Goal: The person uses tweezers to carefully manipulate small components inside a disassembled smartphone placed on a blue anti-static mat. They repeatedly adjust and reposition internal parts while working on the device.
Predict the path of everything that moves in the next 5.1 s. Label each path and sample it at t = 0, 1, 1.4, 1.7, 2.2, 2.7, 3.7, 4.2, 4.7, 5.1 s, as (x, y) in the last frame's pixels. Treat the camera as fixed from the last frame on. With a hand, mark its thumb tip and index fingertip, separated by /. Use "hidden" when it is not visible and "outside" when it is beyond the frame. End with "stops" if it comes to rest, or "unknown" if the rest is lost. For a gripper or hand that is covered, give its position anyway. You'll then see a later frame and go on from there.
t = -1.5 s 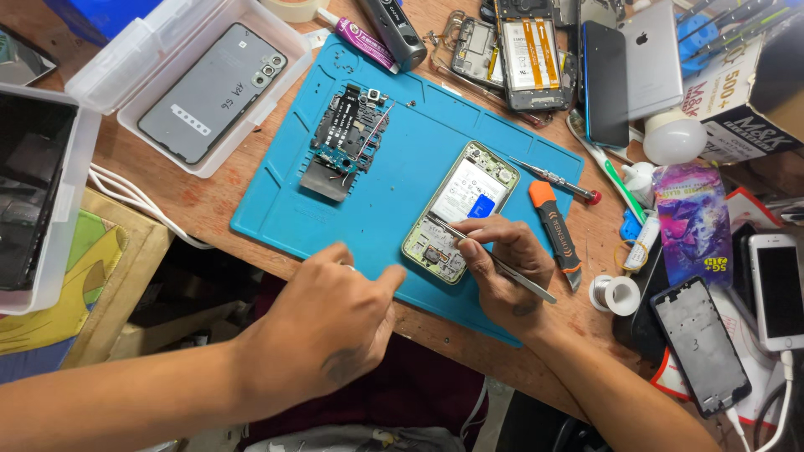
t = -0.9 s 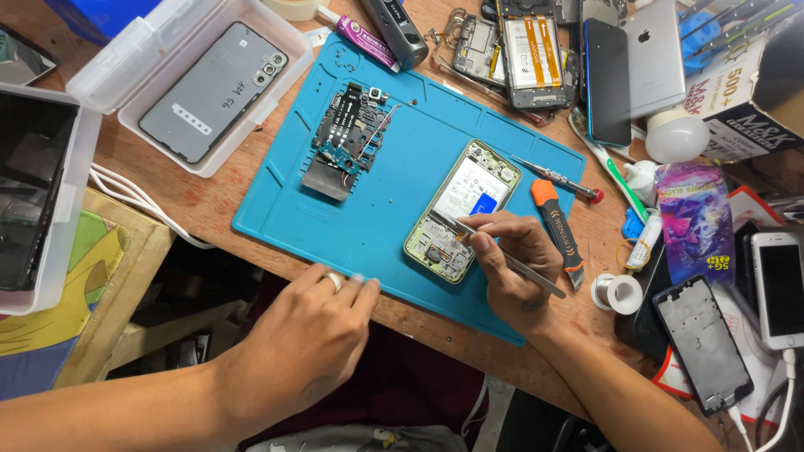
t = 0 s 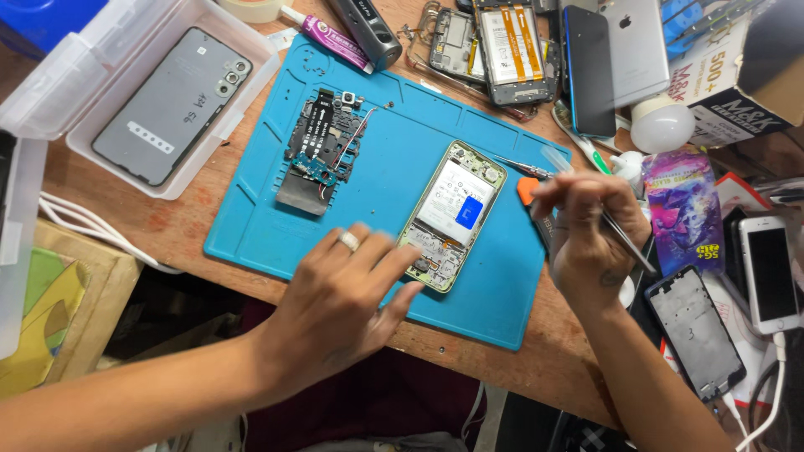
metal tweezers: (603, 213) (507, 224) (521, 304) (510, 326) (510, 335) (498, 335) (531, 288) outside outside outside
opened light-green smartphone with white battery: (452, 216) (400, 237) (398, 236) (398, 231) (397, 233) (398, 239) (398, 242) (405, 236) stops
left hand: (411, 290)/(412, 250) (409, 255)/(407, 229) (396, 271)/(417, 224) (416, 274)/(418, 225) (424, 324)/(416, 230) (430, 324)/(433, 222) (432, 317)/(434, 223) (441, 309)/(442, 208) stops
right hand: (583, 197)/(562, 191) (515, 209)/(464, 189) (501, 289)/(503, 269) (493, 302)/(494, 292) (495, 305)/(495, 300) (484, 301)/(488, 294) (509, 276)/(509, 253) outside outside outside

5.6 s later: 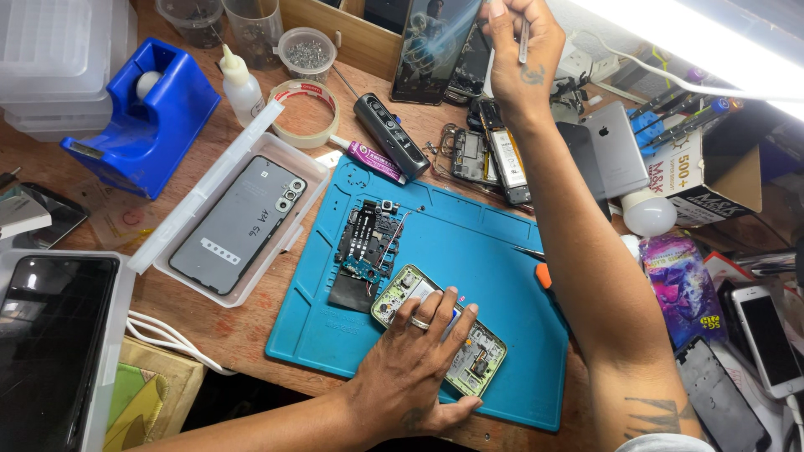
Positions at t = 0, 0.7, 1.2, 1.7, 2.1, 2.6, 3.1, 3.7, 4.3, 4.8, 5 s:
metal tweezers: (524, 28) (574, 285) (571, 401) (559, 426) (593, 380) (557, 410) (551, 416) (545, 407) (560, 401) (556, 401) (553, 399)
left hand: (477, 404)/(465, 308) (476, 375)/(459, 317) (506, 413)/(485, 402) (493, 442)/(479, 440) (470, 449)/outside (454, 380)/(449, 338) (461, 382)/(446, 325) stops
right hand: (495, 3)/(490, 7) (595, 273)/(529, 263) (587, 376)/(523, 396) (577, 403)/(522, 424) (599, 371)/(556, 348) (528, 385)/(535, 379) (522, 381)/(533, 387) (514, 378)/(529, 378) (529, 376)/(532, 376) (523, 374)/(530, 376) (519, 374)/(528, 374)

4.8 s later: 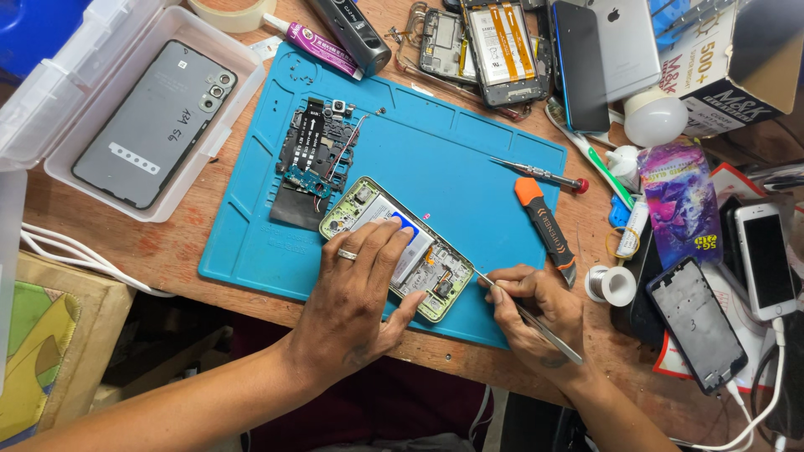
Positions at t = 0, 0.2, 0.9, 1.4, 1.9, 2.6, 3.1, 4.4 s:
metal tweezers: (526, 315) (523, 313) (521, 301) (537, 292) (526, 309) (539, 301) (505, 336) (517, 297)
left hand: (422, 299)/(406, 232) (423, 298)/(404, 233) (421, 297)/(404, 232) (423, 298)/(405, 231) (424, 298)/(405, 231) (422, 304)/(408, 240) (437, 347)/(425, 342) (402, 292)/(392, 241)
right hand: (494, 289)/(501, 290) (490, 289)/(499, 288) (488, 291)/(487, 280) (507, 284)/(508, 279) (493, 288)/(496, 287) (508, 296)/(511, 294) (488, 333)/(479, 332) (488, 284)/(487, 277)

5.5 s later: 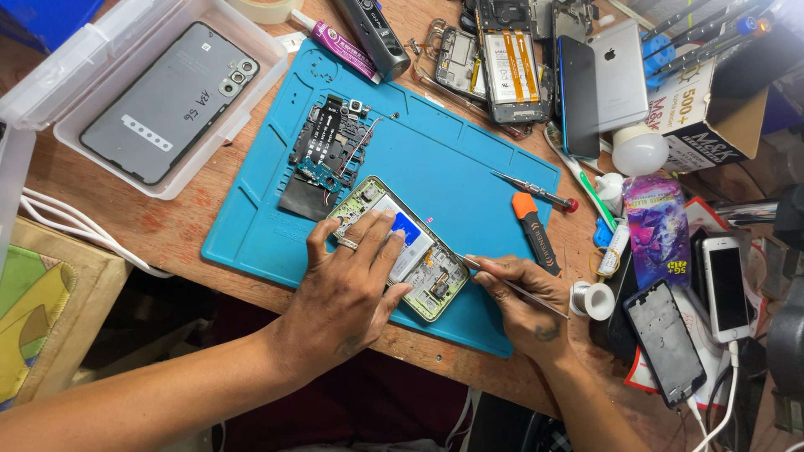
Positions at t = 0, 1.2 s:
metal tweezers: (513, 286) (544, 279)
left hand: (409, 291)/(397, 239) (461, 268)/(461, 267)
right hand: (482, 281)/(481, 271) (533, 266)/(522, 259)

